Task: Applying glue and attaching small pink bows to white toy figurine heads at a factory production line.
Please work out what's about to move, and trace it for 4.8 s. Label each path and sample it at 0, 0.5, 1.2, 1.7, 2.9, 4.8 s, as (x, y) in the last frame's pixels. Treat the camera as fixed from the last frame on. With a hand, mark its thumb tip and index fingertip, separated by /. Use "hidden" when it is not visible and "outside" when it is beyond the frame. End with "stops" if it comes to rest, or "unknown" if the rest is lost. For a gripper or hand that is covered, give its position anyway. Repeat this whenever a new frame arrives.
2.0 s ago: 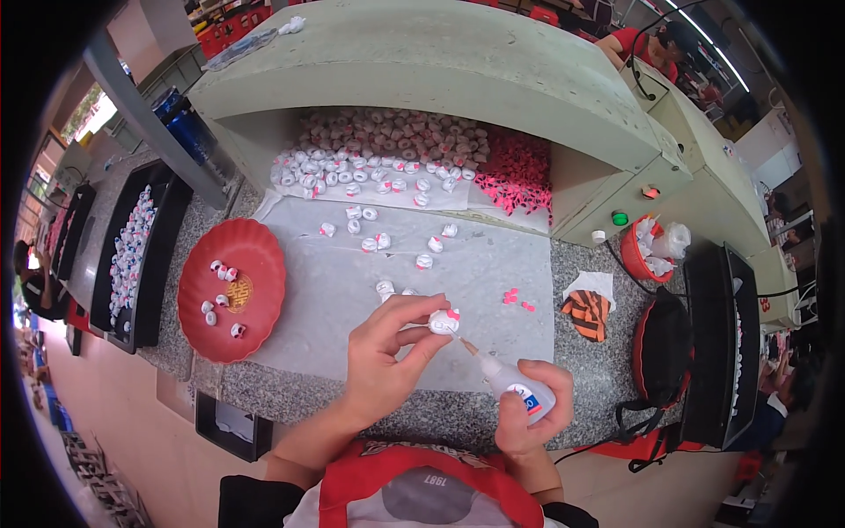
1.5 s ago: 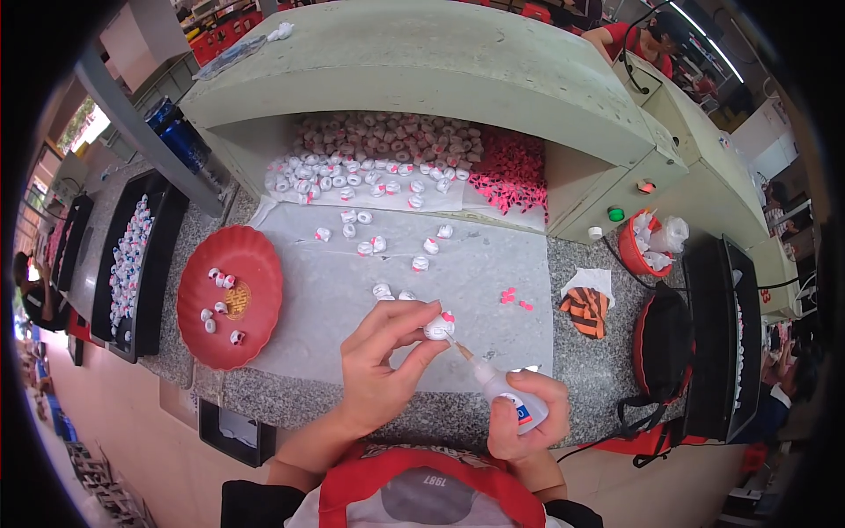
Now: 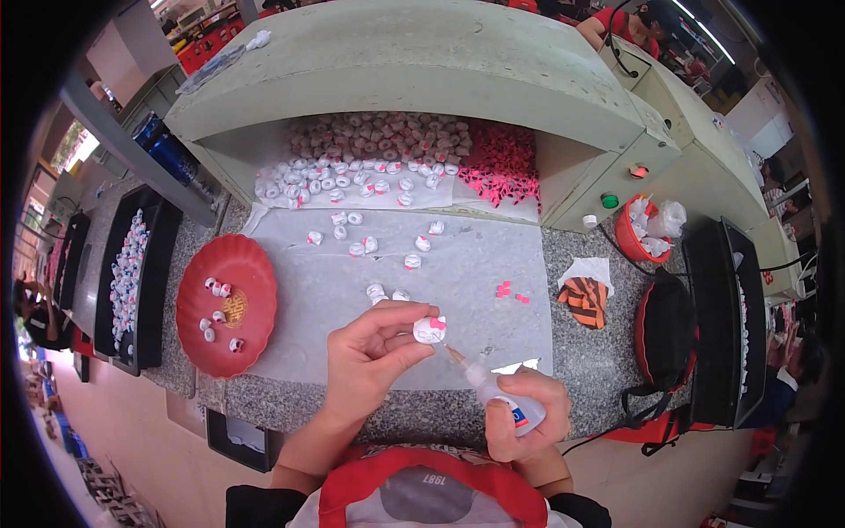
glue bottle: (508, 403) (509, 406) (549, 306) (546, 314) (508, 345) (443, 332)
white figurine head: (429, 330) (457, 327) (485, 324) (464, 316) (465, 331) (296, 309)
small pink toy accessory: (522, 298) (522, 298) (522, 298) hidden (459, 331) (300, 301)
right hand: (494, 404)/(507, 381) (494, 405)/(507, 381) (537, 307)/(540, 303) (532, 313)/(538, 312) (460, 343)/(470, 325) (411, 337)/(415, 324)

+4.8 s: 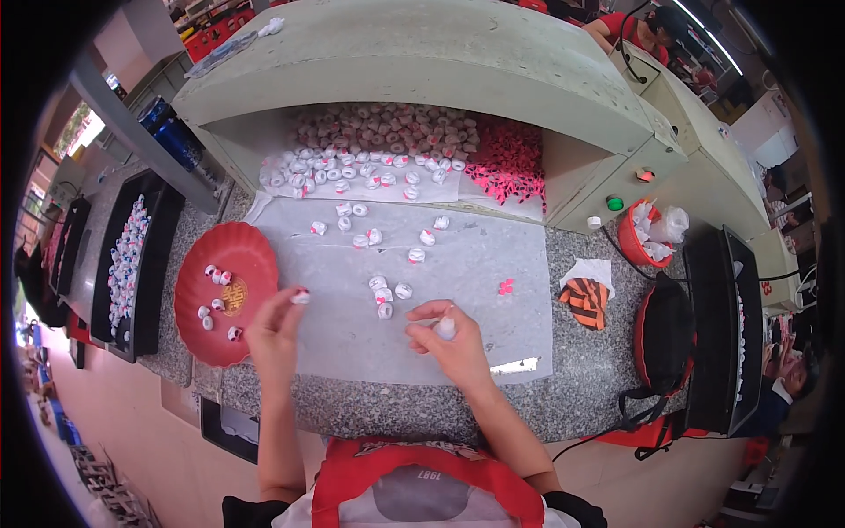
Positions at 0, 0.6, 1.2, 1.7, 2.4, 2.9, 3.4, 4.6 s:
glue bottle: (445, 327) (483, 326) (510, 385) (506, 387) (504, 390) (510, 390) (510, 395) (506, 286)
white figurine head: (300, 297) (217, 261) stops
white figurine head: (378, 284) (399, 283) (432, 310) (434, 314) (439, 315) (438, 316) (444, 318) (450, 310)
left hand: (307, 313)/(302, 294) (390, 292)/(396, 267) (433, 330)/(428, 289) (435, 334)/(429, 300) (438, 334)/(431, 295) (436, 334)/(430, 296) (438, 338)/(435, 295) (439, 329)/(436, 294)
right hand: (412, 331)/(417, 318) (468, 340)/(486, 310) (491, 379)/(508, 357) (480, 380)/(506, 356) (485, 383)/(499, 361) (486, 379)/(503, 362) (494, 384)/(509, 366) (498, 291)/(510, 286)

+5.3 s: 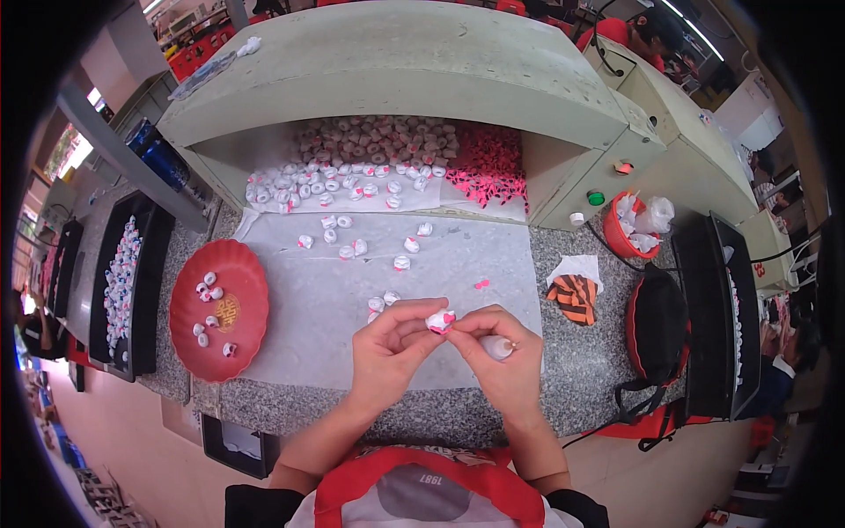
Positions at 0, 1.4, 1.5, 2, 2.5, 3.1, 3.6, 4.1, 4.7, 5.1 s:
glue bottle: (498, 346) (481, 339) (465, 334) (454, 326) (496, 332) (507, 382) (498, 382) (501, 385) (501, 391) (507, 387)
white figurine head: (440, 321) (428, 334) (413, 332) (202, 276) stops
white figurine head: (376, 304) (376, 304) (376, 304) (375, 305) (406, 331) (421, 315) stops
left hand: (437, 337)/(435, 304) (420, 349)/(418, 323) (406, 345)/(401, 323) (372, 311)/(369, 289) (383, 309)/(419, 305) (426, 335)/(419, 291) (424, 337)/(416, 300) stops
right hand: (454, 335)/(459, 326) (435, 342)/(439, 326) (416, 342)/(420, 327) (436, 334)/(448, 302) (487, 340)/(495, 314) (488, 380)/(505, 351) (477, 379)/(493, 353) (483, 382)/(490, 360) (485, 387)/(494, 363) (489, 384)/(497, 362)

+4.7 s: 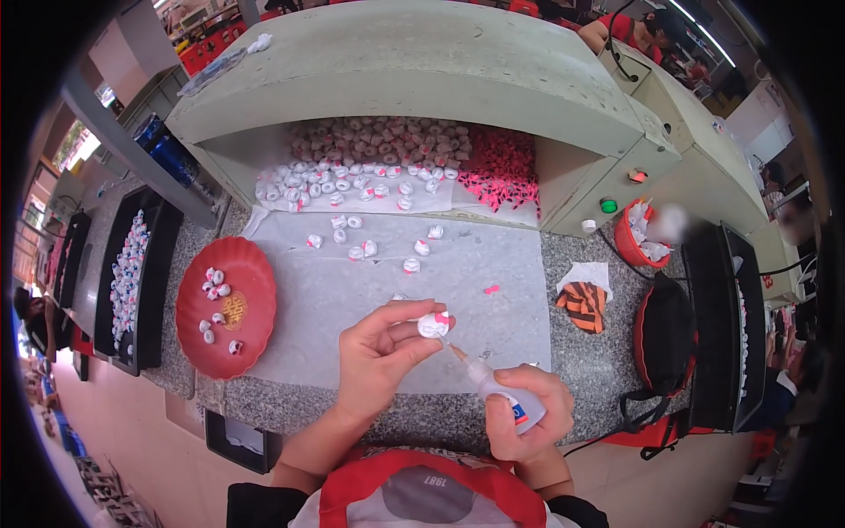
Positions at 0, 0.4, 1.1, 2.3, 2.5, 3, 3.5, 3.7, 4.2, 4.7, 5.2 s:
glue bottle: (511, 400) (516, 396) (524, 294) (506, 339) (506, 338) (502, 345) (486, 335) (460, 327) (519, 319) (535, 321) (565, 314)
white figurine head: (433, 325) (435, 325) (442, 317) (455, 322) (457, 322) (459, 323) (439, 336) (363, 303) (247, 260) stops
small pink toy accessory: hidden hidden (503, 317) (460, 325) (462, 326) (459, 320) hidden hidden hidden (247, 260) (247, 260)
left hand: (434, 346)/(430, 304) (435, 345)/(430, 304) (437, 337)/(433, 297) (446, 333)/(453, 306) (448, 332)/(457, 306) (440, 331)/(438, 299) (427, 345)/(429, 319) (344, 311)/(342, 290) (521, 160)/(515, 137) (527, 140)/(521, 135) (467, 290)/(467, 268)
right hand: (495, 395)/(505, 372) (499, 392)/(508, 371) (506, 295)/(513, 279) (458, 337)/(466, 315) (460, 335)/(468, 316) (458, 338)/(469, 314) (442, 341)/(447, 325) (430, 324)/(434, 312) (498, 305)/(498, 301) (515, 302)/(515, 302) (546, 294)/(549, 291)

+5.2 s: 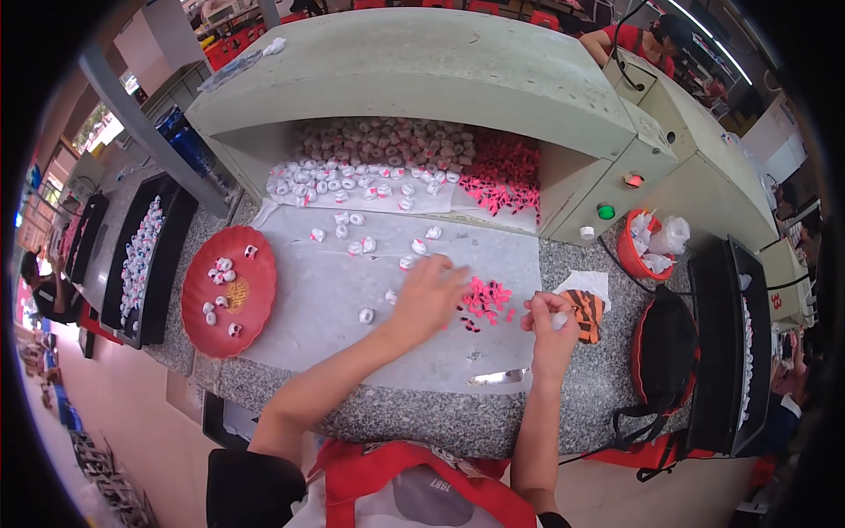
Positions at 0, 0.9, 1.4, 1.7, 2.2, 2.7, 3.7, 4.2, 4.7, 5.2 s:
glue bottle: (557, 321) (539, 356) (543, 351) (531, 375) (532, 391) (525, 391) (521, 393) (510, 387) stops
white figurine head: (367, 315) (452, 303) (439, 300) (450, 313) (456, 306) (457, 307) (452, 311) (448, 310) (447, 311) (443, 305)
left hand: (459, 291)/(460, 269) (424, 299)/(450, 279) (425, 292)/(441, 283) (448, 328)/(447, 283) (452, 326)/(451, 281) (452, 322)/(453, 287) (447, 325)/(451, 288) (444, 327)/(448, 290) (443, 327)/(446, 290) (438, 324)/(441, 288)
right hand: (539, 299)/(542, 296) (540, 358)/(553, 328) (546, 358)/(557, 329) (519, 369)/(549, 343) (508, 381)/(538, 362) (505, 382)/(525, 363) (497, 375)/(521, 360) (488, 373)/(507, 359) (490, 373)/(510, 359) (482, 374)/(502, 357)

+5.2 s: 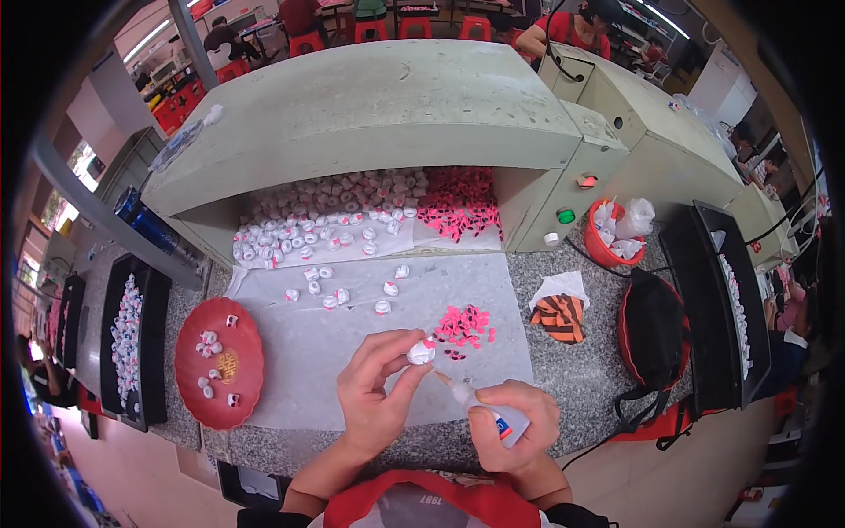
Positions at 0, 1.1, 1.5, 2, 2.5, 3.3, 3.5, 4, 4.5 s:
glue bottle: (498, 417) (503, 418) (506, 424) (506, 359) (472, 356) (485, 363) (477, 369) (471, 370) (476, 376)
white figurine head: (421, 351) (419, 354) (425, 359) (399, 355) (389, 343) (428, 362) (424, 364) (420, 362) (429, 363)
left hand: (421, 367)/(417, 335) (419, 372)/(412, 334) (425, 378)/(420, 338) (401, 370)/(391, 334) (393, 360)/(382, 328) (426, 382)/(423, 351) (420, 384)/(419, 352) (416, 375)/(415, 345) (418, 368)/(416, 342)
right hand: (471, 408)/(485, 391) (479, 407)/(497, 391) (485, 418)/(494, 401) (497, 363)/(499, 347) (461, 360)/(472, 348) (441, 372)/(449, 361) (433, 374)/(444, 358) (432, 374)/(435, 359) (437, 374)/(441, 356)

